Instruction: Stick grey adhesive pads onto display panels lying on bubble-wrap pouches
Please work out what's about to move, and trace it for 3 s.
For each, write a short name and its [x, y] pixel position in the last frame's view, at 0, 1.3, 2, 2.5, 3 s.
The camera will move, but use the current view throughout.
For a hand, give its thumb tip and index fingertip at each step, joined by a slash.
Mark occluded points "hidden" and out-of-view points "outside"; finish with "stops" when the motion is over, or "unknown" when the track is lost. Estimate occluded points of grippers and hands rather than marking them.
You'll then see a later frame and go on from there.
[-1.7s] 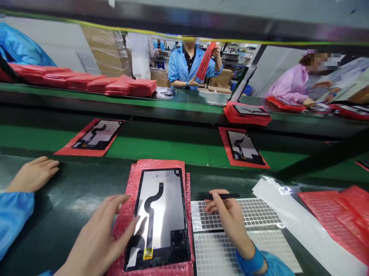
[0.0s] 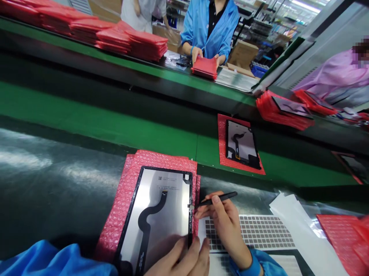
left hand: [198, 266]/[203, 252] [191, 250]/[188, 217] stops

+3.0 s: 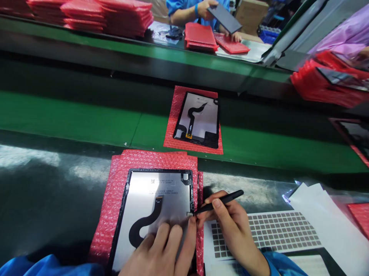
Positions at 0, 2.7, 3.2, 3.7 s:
display panel on red bubble-wrap pouch: [197, 119] [137, 210] [148, 227] [158, 244]
black tweezers: [219, 202] [244, 226] stops
right hand: [213, 197]/[206, 202] [236, 223]/[227, 220] stops

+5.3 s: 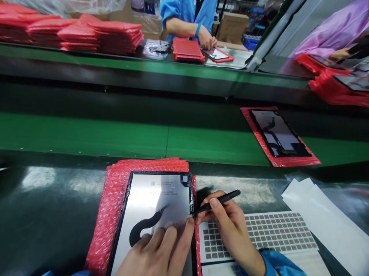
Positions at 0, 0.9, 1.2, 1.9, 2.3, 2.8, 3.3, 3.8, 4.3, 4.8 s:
black tweezers: [218, 202] outside outside outside outside [249, 260] [165, 200] [152, 189] [155, 190] [152, 188]
right hand: [209, 197]/[205, 202] outside/[233, 272] outside/[221, 272] outside/[217, 274] [223, 274]/[216, 273] [241, 249]/[230, 254] [147, 197]/[150, 201] [135, 185]/[140, 195] [141, 187]/[140, 196] [137, 186]/[139, 193]

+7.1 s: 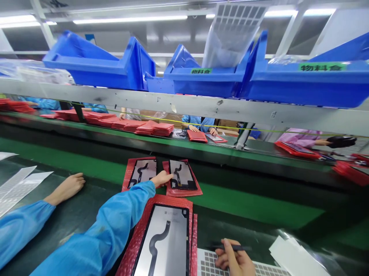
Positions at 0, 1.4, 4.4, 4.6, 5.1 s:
display panel on red bubble-wrap pouch: [182, 176] [154, 261] [163, 237] stops
black tweezers: [228, 247] outside [167, 204] [166, 204] [199, 210]
left hand: [174, 173]/[172, 174] outside unknown
right hand: [222, 236]/[221, 241] outside [160, 201]/[159, 210] [160, 201]/[159, 209] [194, 206]/[192, 212]

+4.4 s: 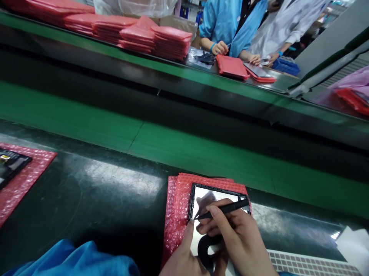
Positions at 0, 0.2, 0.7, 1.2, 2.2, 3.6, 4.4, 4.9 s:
black tweezers: [223, 209] [221, 209] [339, 274] [300, 272] [308, 272] [282, 236] [279, 235] [286, 234]
right hand: [209, 204]/[204, 212] [209, 204]/[203, 209] [321, 259]/[301, 258] [289, 266]/[276, 264] [299, 265]/[286, 263] [276, 230]/[268, 238] [273, 230]/[266, 236] [280, 229]/[271, 235]

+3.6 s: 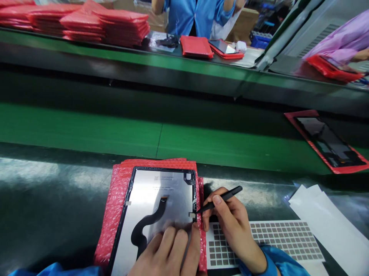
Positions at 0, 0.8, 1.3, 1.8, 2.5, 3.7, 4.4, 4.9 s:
display panel on red bubble-wrap pouch: [156, 224] [156, 224] [156, 224] [158, 244] [155, 258] [129, 148] stops
black tweezers: [220, 199] [219, 199] [225, 197] [285, 226] [284, 237] [245, 245] outside outside
right hand: [214, 194]/[209, 204] [213, 195]/[209, 202] [219, 193]/[213, 201] [279, 221]/[263, 218] [280, 233]/[265, 227] [232, 241]/[225, 236] outside outside

